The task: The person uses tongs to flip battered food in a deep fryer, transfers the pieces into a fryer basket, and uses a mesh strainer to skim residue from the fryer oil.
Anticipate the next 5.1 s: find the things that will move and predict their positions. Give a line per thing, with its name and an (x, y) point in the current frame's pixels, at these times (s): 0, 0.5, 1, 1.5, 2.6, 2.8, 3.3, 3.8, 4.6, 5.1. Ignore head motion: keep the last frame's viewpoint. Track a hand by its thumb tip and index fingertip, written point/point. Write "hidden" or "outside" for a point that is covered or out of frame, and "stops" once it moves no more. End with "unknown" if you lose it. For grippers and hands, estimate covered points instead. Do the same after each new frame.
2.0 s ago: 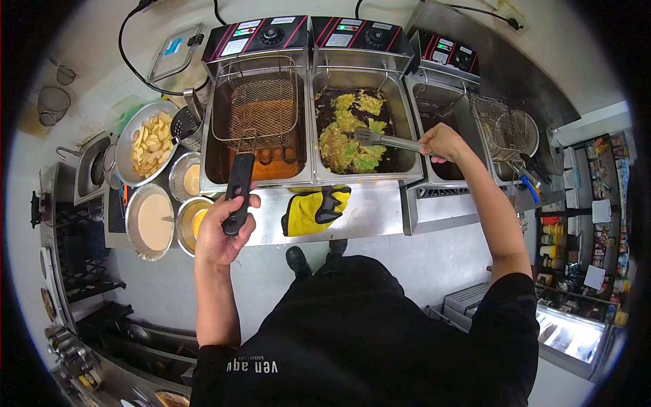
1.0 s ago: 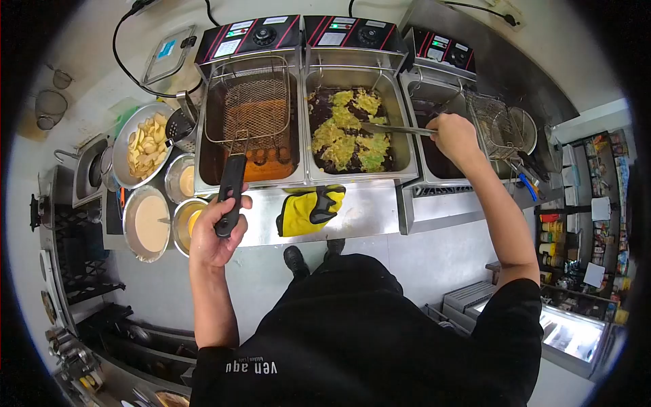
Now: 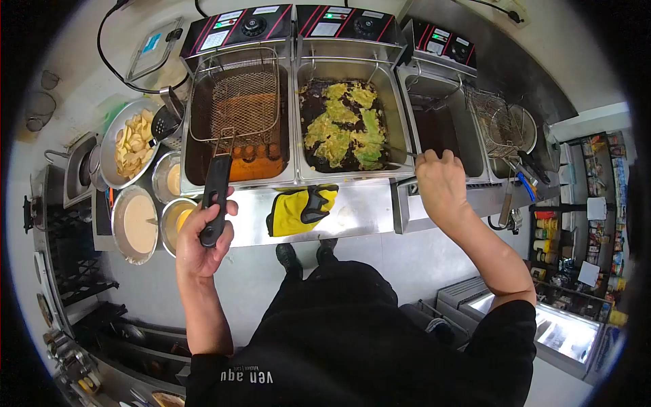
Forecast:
wire fryer basket with black handle: (235, 102) (233, 105) (226, 109) (218, 112) (208, 115) (207, 115) (210, 114) (218, 107) (226, 101) (227, 99)
metal tongs: (402, 157) (389, 162) (388, 159) (368, 160) (392, 142) (404, 145) (407, 133) (380, 103) (372, 76) (369, 80)
long battered green fritter: (369, 139) (368, 141) (365, 140) (365, 139) (359, 129) (365, 138) (373, 152) (367, 147) stops
right hand: (427, 173)/(427, 168) (414, 178)/(414, 171) (413, 176)/(414, 173) (388, 181)/(392, 175) (446, 162)/(445, 163) (460, 163)/(461, 165) (449, 122)/(449, 127) (390, 73)/(393, 75) (378, 44)/(384, 47) (372, 44)/(375, 46)

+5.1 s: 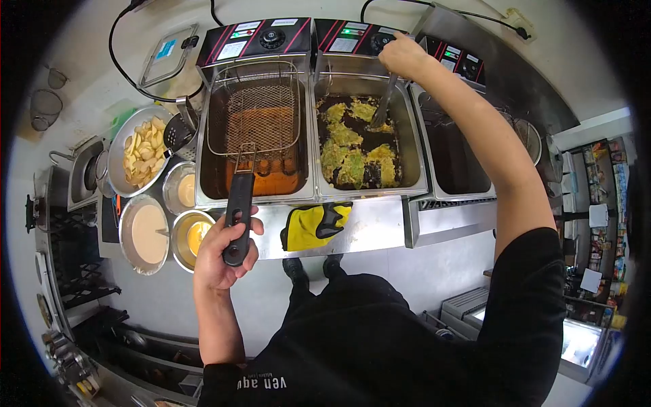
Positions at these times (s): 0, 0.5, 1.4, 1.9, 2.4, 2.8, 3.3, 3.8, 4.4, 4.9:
wire fryer basket with black handle: (254, 115) (255, 113) (263, 121) (264, 125) (270, 126) (270, 128) (269, 126) (276, 119) (274, 123) (267, 123)
metal tongs: (387, 99) (391, 96) (402, 110) (431, 121) (444, 157) (434, 168) (442, 161) (440, 157) (448, 142) (474, 140)
right hand: (390, 63)/(393, 65) (399, 65)/(401, 67) (426, 108)/(425, 110) (462, 156)/(462, 145) (471, 194)/(472, 181) (464, 200)/(463, 189) (466, 199)/(468, 186) (468, 184)/(468, 173) (471, 166)/(469, 154) (491, 185)/(495, 171)

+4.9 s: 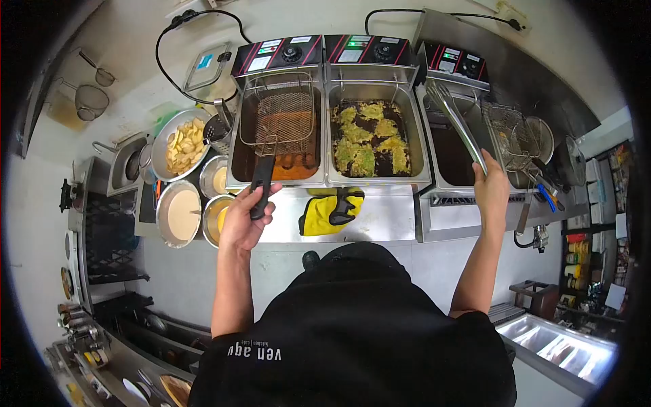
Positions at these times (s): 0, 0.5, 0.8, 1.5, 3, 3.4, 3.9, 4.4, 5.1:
wire fryer basket with black handle: (278, 114) (262, 120) (262, 118) (274, 115) (288, 109) (276, 117) stops
metal tongs: (459, 124) (442, 135) (443, 135) (459, 145) (435, 170) (434, 168) (434, 156) (426, 114) (395, 128)
left hand: (257, 187)/(268, 182) (244, 184)/(253, 180) (249, 186)/(258, 180) (254, 188)/(261, 181) (238, 182)/(248, 171) (242, 176)/(248, 168) (247, 184)/(254, 178) (255, 187)/(261, 183) (253, 186)/(259, 181)
right hand: (480, 164)/(484, 151) (462, 176)/(469, 164) (466, 176)/(471, 161) (480, 186)/(486, 176) (458, 198)/(459, 187) (458, 198)/(459, 187) (461, 187)/(461, 174) (452, 148)/(453, 137) (420, 142)/(420, 139)

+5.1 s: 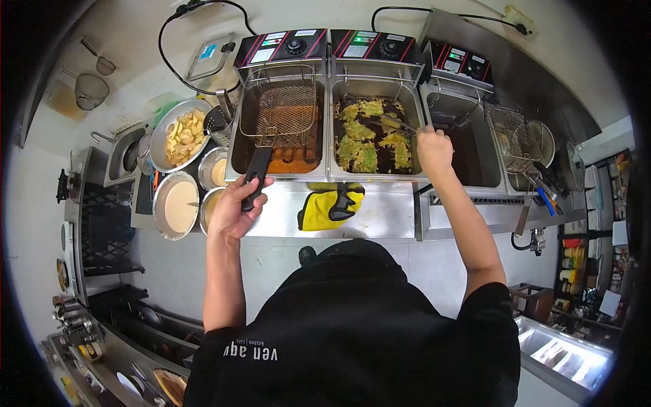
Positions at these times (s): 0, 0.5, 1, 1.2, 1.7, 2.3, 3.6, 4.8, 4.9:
wire fryer basket with black handle: (279, 107) (272, 109) (263, 110) (260, 111) (252, 113) (244, 112) (258, 110) stops
metal tongs: (399, 125) (385, 112) (401, 109) (403, 109) (407, 103) (328, 75) (385, 119) (394, 120) (393, 118)
small battered fritter: (371, 107) (364, 105) (356, 102) (365, 103) (364, 98) (285, 76) (293, 95) stops
large battered fritter: (357, 129) (357, 129) (357, 129) (357, 129) (357, 129) (357, 129) (357, 129) (363, 114) (364, 113)
right hand: (423, 140)/(424, 137) (413, 127)/(414, 123) (435, 121)/(433, 112) (434, 122)/(432, 117) (440, 119)/(437, 119) (368, 89)/(372, 86) (403, 128)/(407, 134) (419, 141)/(421, 130) (416, 145)/(419, 137)

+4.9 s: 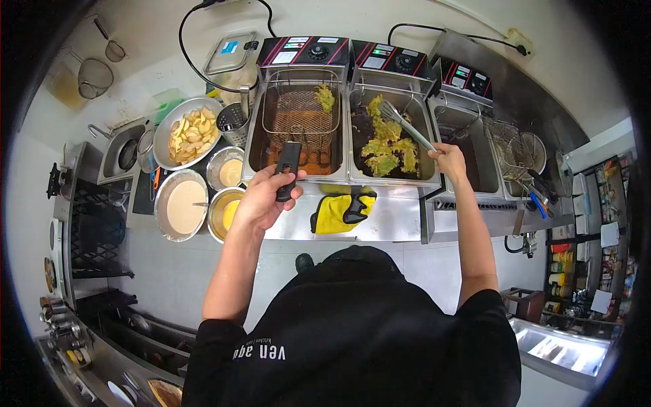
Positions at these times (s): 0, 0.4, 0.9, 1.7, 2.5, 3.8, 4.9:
metal tongs: (409, 127) (412, 123) (419, 112) (416, 114) (347, 87) (343, 89) (328, 93)
large battered fritter: (382, 121) (386, 117) (386, 99) (388, 102) (316, 95) (310, 115) (298, 118)
right hand: (429, 153)/(431, 145) (433, 150)/(435, 142) (446, 141)/(447, 130) (449, 145)/(449, 134) (379, 104)/(378, 96) (388, 91)/(388, 88) (361, 88)/(361, 88)

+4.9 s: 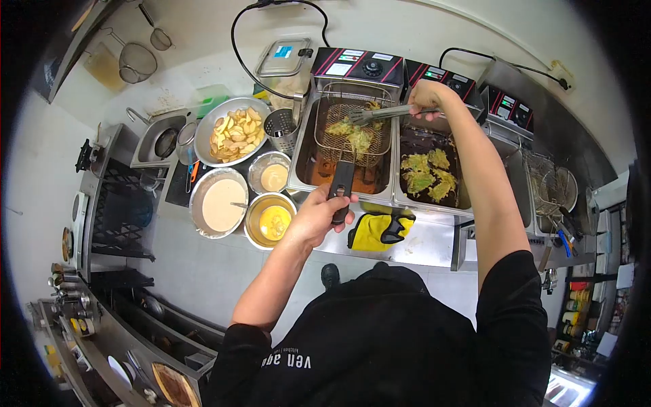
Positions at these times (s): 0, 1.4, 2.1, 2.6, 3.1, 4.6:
wire fryer basket with black handle: (352, 127) (353, 126) (350, 124) (349, 124) (352, 124) (368, 127)
metal tongs: (382, 113) (405, 118) (389, 95) (381, 116) (372, 124) (475, 152)
small battered fritter: (374, 110) hidden (375, 124) (372, 120) (375, 115) hidden
large battered fritter: (352, 134) (358, 123) (351, 121) (351, 121) (356, 119) (386, 120)
right hand: (415, 111)/(414, 112) (444, 125)/(440, 111) (414, 76)/(412, 73) (403, 119)/(403, 119) (400, 137)/(400, 131) (499, 154)/(499, 155)

